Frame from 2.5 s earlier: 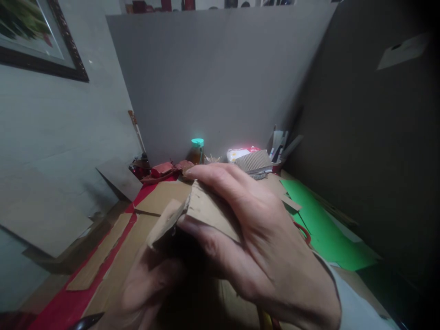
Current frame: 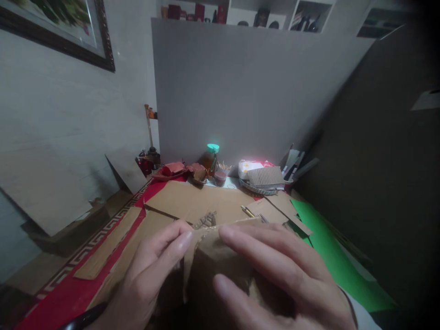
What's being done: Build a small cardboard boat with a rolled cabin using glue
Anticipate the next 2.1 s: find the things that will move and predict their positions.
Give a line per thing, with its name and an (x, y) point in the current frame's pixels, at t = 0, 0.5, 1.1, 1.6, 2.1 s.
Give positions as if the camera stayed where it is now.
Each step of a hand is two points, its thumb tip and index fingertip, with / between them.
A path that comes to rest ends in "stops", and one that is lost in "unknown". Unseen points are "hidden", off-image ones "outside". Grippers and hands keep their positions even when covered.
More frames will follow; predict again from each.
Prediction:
cardboard boat with curved cabin: (217, 258) (212, 250) (224, 242) (219, 235) (223, 258)
left hand: (199, 235)/(189, 260) (184, 231)/(191, 221) (188, 240)/(192, 227) (196, 225)/(196, 225) (204, 231)/(193, 239)
right hand: (226, 274)/(208, 264) (230, 305)/(226, 214) (233, 266)/(246, 217) (231, 255)/(239, 192) (265, 236)/(255, 229)

